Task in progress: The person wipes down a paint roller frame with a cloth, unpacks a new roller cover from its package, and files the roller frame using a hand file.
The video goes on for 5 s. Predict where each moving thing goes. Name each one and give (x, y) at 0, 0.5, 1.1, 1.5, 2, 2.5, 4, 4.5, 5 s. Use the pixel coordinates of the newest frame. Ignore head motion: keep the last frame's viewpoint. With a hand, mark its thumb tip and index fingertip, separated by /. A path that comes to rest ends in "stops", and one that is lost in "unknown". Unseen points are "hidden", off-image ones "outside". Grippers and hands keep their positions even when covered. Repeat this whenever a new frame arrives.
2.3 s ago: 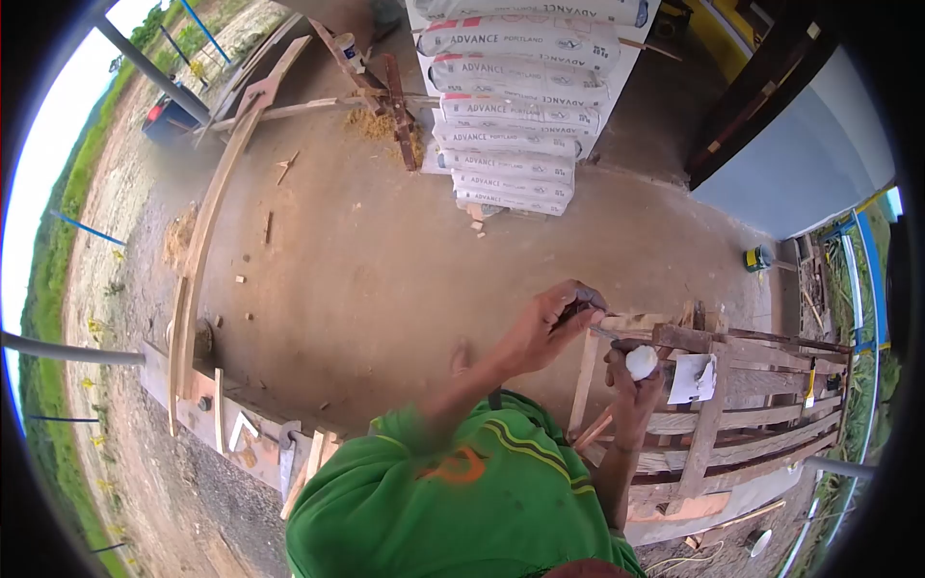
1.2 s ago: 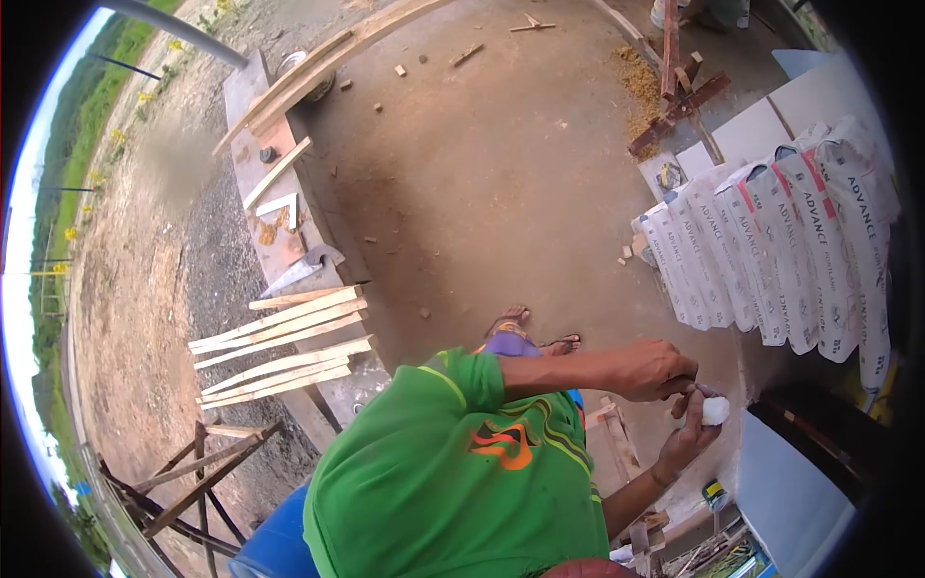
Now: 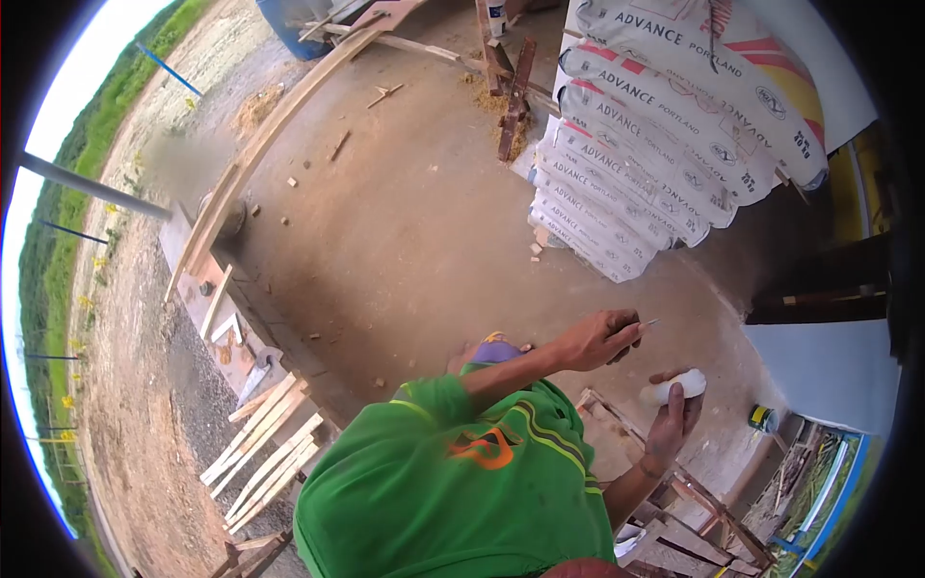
white fluffy roller cover: (679, 387) (668, 353) (722, 276) (766, 369) (809, 390) (847, 335) (827, 176) (805, 155) (834, 156)
paint roller frame with yellow handle: (637, 327) (635, 302) (704, 252) hidden hidden hidden hidden hidden (830, 152)
left hand: (644, 327)/(631, 344) (639, 298)/(617, 315) (701, 244)/(686, 256) (755, 324)/(743, 327) (806, 365)/(803, 367) (834, 337)/(837, 335) (831, 181)/(826, 183) (809, 167)/(805, 166) (836, 161)/(832, 160)
right hand: (679, 386)/(680, 372) (677, 345)/(676, 335) (711, 263)/(713, 266) (770, 358)/(761, 356) (812, 385)/(809, 380) (848, 332)/(846, 335) (867, 215)/(865, 215) (866, 196)/(864, 197) (841, 237)/(840, 238)

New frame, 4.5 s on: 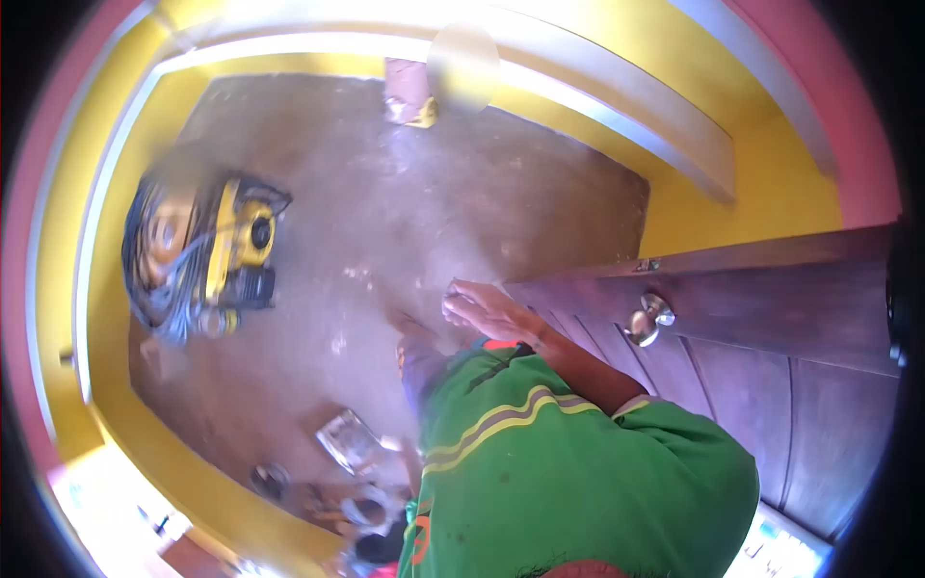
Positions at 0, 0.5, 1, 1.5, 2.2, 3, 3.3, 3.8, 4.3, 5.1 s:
white fluffy roller cover: (392, 444) (259, 250) (273, 201) (377, 290) (360, 373) (296, 456) (280, 484) (251, 522) (237, 532) (258, 514)
paint roller frame with yellow handle: hidden (272, 295) hidden hidden hidden hidden hidden (245, 518) (244, 531) hidden
left hand: (415, 433)/(416, 439) (268, 243)/(272, 253) (282, 195)/(284, 215) (371, 274)/(389, 278) (345, 367)/(361, 357) (288, 455)/(293, 446) (272, 483)/(278, 475) (244, 520)/(247, 517) (232, 531)/(237, 532) (252, 514)/(258, 513)
right hand: (448, 304)/(449, 310) (506, 268)/(506, 270) (466, 133)/(466, 137) (322, 114)/(326, 116) (255, 239)/(259, 238) (167, 398)/(167, 396) (172, 386)/(174, 384) (168, 451)/(170, 449) (181, 479)/(183, 477) (198, 497)/(199, 495)

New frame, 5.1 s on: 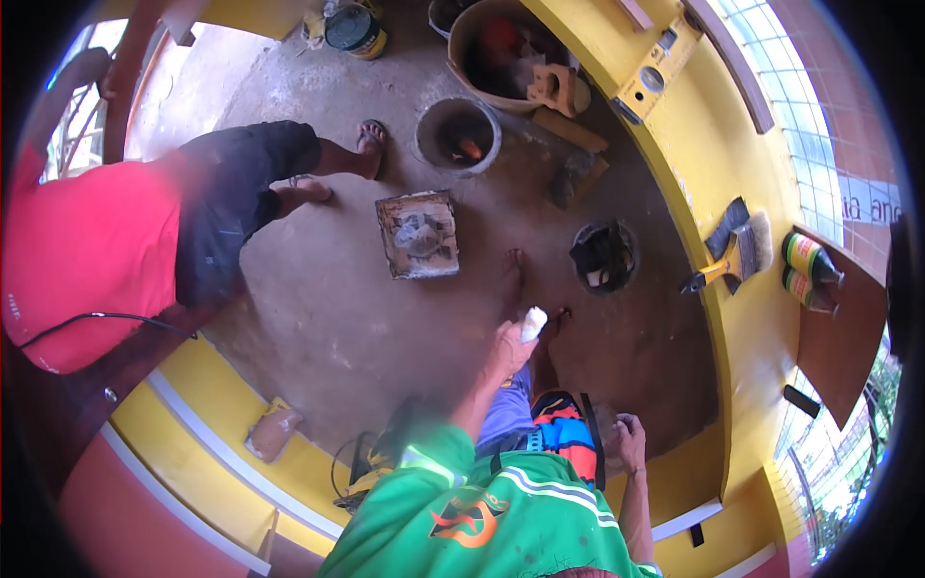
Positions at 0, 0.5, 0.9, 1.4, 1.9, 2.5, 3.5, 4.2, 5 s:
white fluffy roller cover: (532, 325) (489, 319) (424, 319) (437, 287) (432, 268) (431, 248) (463, 264) (385, 232) (412, 225)
paint roller frame with yellow handle: hidden hidden hidden hidden hidden hidden (470, 256) (399, 235) (438, 231)
hand saw with wooden handle: (549, 85) (549, 85) (549, 85) (454, 96) (514, 47) (518, 22) (518, 22) (518, 22) hidden
large dirty white bucket: (512, 55) (512, 55) (512, 55) (512, 55) (512, 55) (512, 55) (516, 74) (507, 76) (471, 155)
left hand: (535, 340)/(528, 327) (493, 331)/(486, 326) (435, 323)/(435, 319) (450, 290)/(445, 296) (444, 272)/(440, 275) (443, 247)/(442, 256) (472, 255)/(477, 254) (395, 232)/(397, 224) (417, 223)/(421, 207)
right hand: (621, 424)/(619, 418) (615, 381)/(613, 377) (568, 156)/(585, 143) (456, 116)/(459, 95) (496, 41)/(504, 42) (529, 55)/(546, 43) (509, 76)/(516, 78) (521, 68)/(525, 71) (538, 219)/(529, 218)

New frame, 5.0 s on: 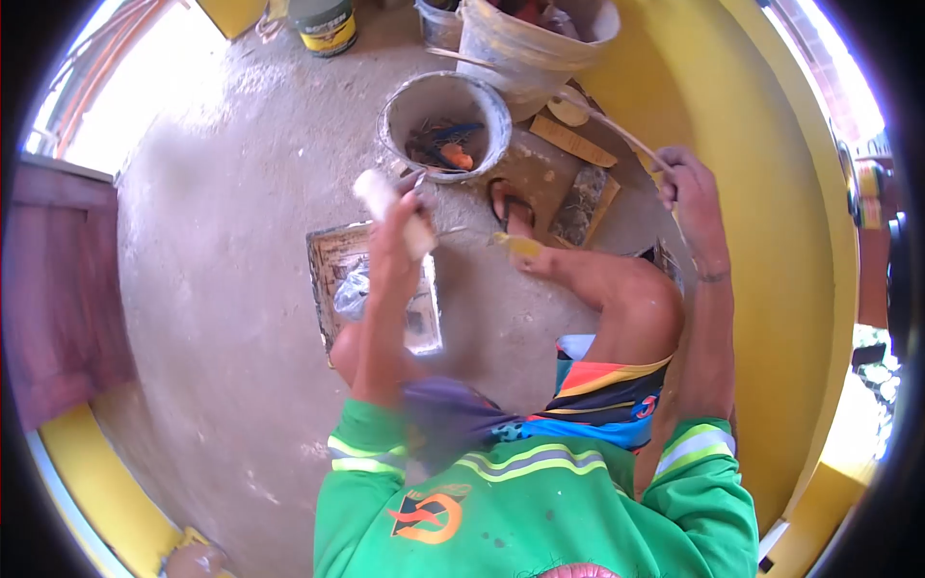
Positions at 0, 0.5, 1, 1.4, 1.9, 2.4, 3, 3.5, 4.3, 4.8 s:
white fluffy roller cover: (395, 212) (433, 181) (504, 195) (530, 201) (508, 194) (506, 209) (501, 210) (508, 215) (535, 234) (524, 219)
paint roller frame with yellow handle: (451, 225) (461, 159) (537, 183) (559, 184) (530, 165) (532, 178) (530, 178) (528, 179) (467, 199) (461, 202)
long metal hand file: (624, 133) (435, 157) (497, 142) (527, 95) (479, 146) (501, 118) (486, 112) (507, 132) (492, 142) (476, 145)
left hand: (410, 199)/(414, 177) (443, 154)/(444, 129) (528, 189)/(524, 156) (554, 189)/(559, 171) (526, 176)/(539, 170) (538, 192)/(541, 191) (539, 194)/(531, 161) (539, 203)/(535, 192) (537, 204)/(523, 206) (520, 197)/(512, 201)
right hand: (672, 167)/(653, 169) (567, 180)/(560, 170) (555, 169)/(559, 159) (584, 149)/(585, 147) (547, 179)/(549, 170) (561, 157)/(565, 154) (561, 159)/(568, 153) (559, 156)/(568, 156) (561, 182)/(549, 161) (545, 176)/(531, 154)

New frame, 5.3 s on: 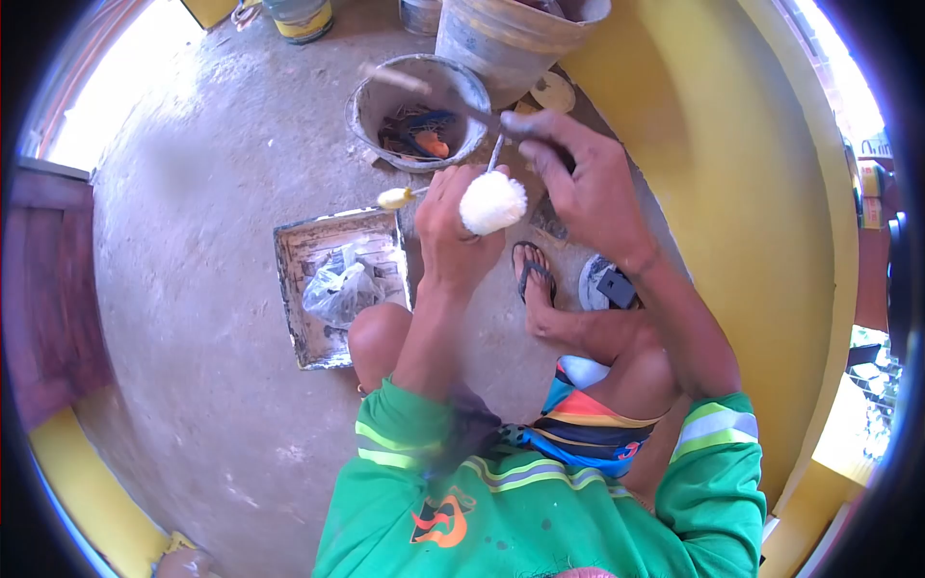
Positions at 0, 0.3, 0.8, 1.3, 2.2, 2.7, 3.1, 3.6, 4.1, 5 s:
white fluffy roller cover: (493, 204) (449, 195) (496, 219) (513, 233) (452, 226) (488, 240) (504, 248) (448, 233) (348, 224) (341, 233)
paint roller frame with yellow handle: (441, 188) (479, 168) (439, 175) (431, 172) (473, 181) (429, 188) (467, 161) (412, 125) (320, 159) (303, 167)
long metal hand file: (460, 104) (460, 94) (435, 129) (446, 153) (415, 139) (474, 84) (480, 31) (524, 15) (400, 85) (377, 101)
left hand: (499, 179)/(490, 186) (488, 169)/(502, 186) (512, 182)/(493, 185) (513, 191)/(500, 192) (488, 190)/(484, 193) (494, 194)/(487, 190) (519, 212)/(505, 159) (470, 195)/(497, 175) (388, 181)/(393, 157) (391, 182)/(385, 153)
right hand: (532, 152)/(517, 130) (523, 156)/(508, 129) (531, 168)/(511, 143) (542, 178)/(523, 152) (520, 173)/(495, 145) (540, 148)/(530, 116) (533, 128)/(532, 138) (564, 120)/(550, 128) (507, 150)/(483, 110) (456, 148)/(432, 122)

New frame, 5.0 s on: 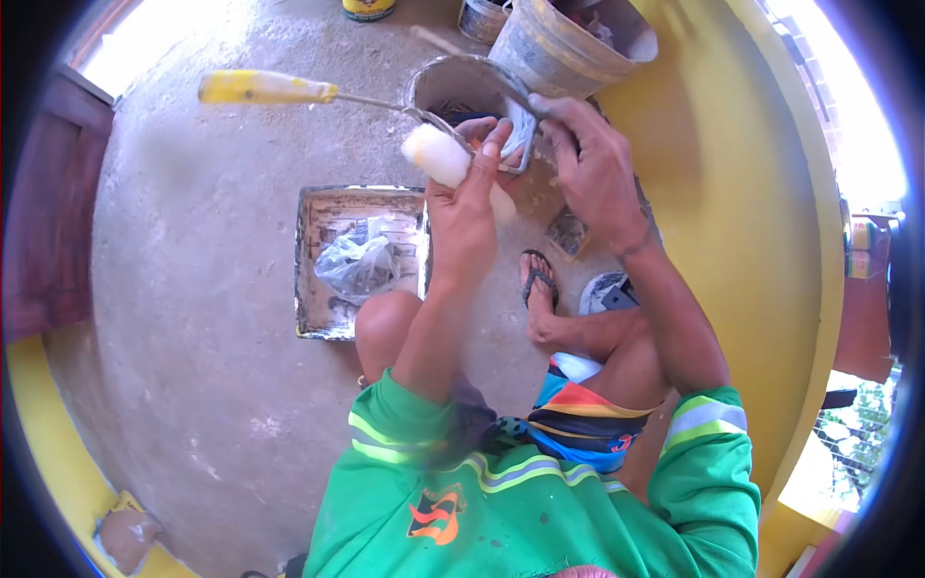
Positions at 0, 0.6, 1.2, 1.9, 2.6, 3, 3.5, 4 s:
white fluffy roller cover: (454, 169) (449, 180) (460, 170) (443, 193) (428, 215) stops
paint roller frame with yellow handle: (410, 111) (408, 124) (416, 131) (573, 157) (447, 177) (447, 178) (457, 187) (477, 198)
long metal hand file: (494, 77) (486, 94) (504, 58) (556, 82) (524, 112) (508, 120) (517, 115) (516, 111)
left hand: (492, 145)/(485, 122) (478, 151)/(473, 135) (489, 146)/(494, 136) (445, 209)/(398, 161) (555, 204)/(515, 202) (553, 203)/(512, 206) (553, 199)/(513, 211) (553, 187)/(531, 204)
right hand: (548, 133)/(537, 107) (536, 144)/(521, 118) (543, 116)/(537, 114) (574, 128)/(569, 137) (592, 158)/(578, 128) (572, 163)/(555, 143) (573, 157)/(559, 135) (575, 164)/(559, 138)

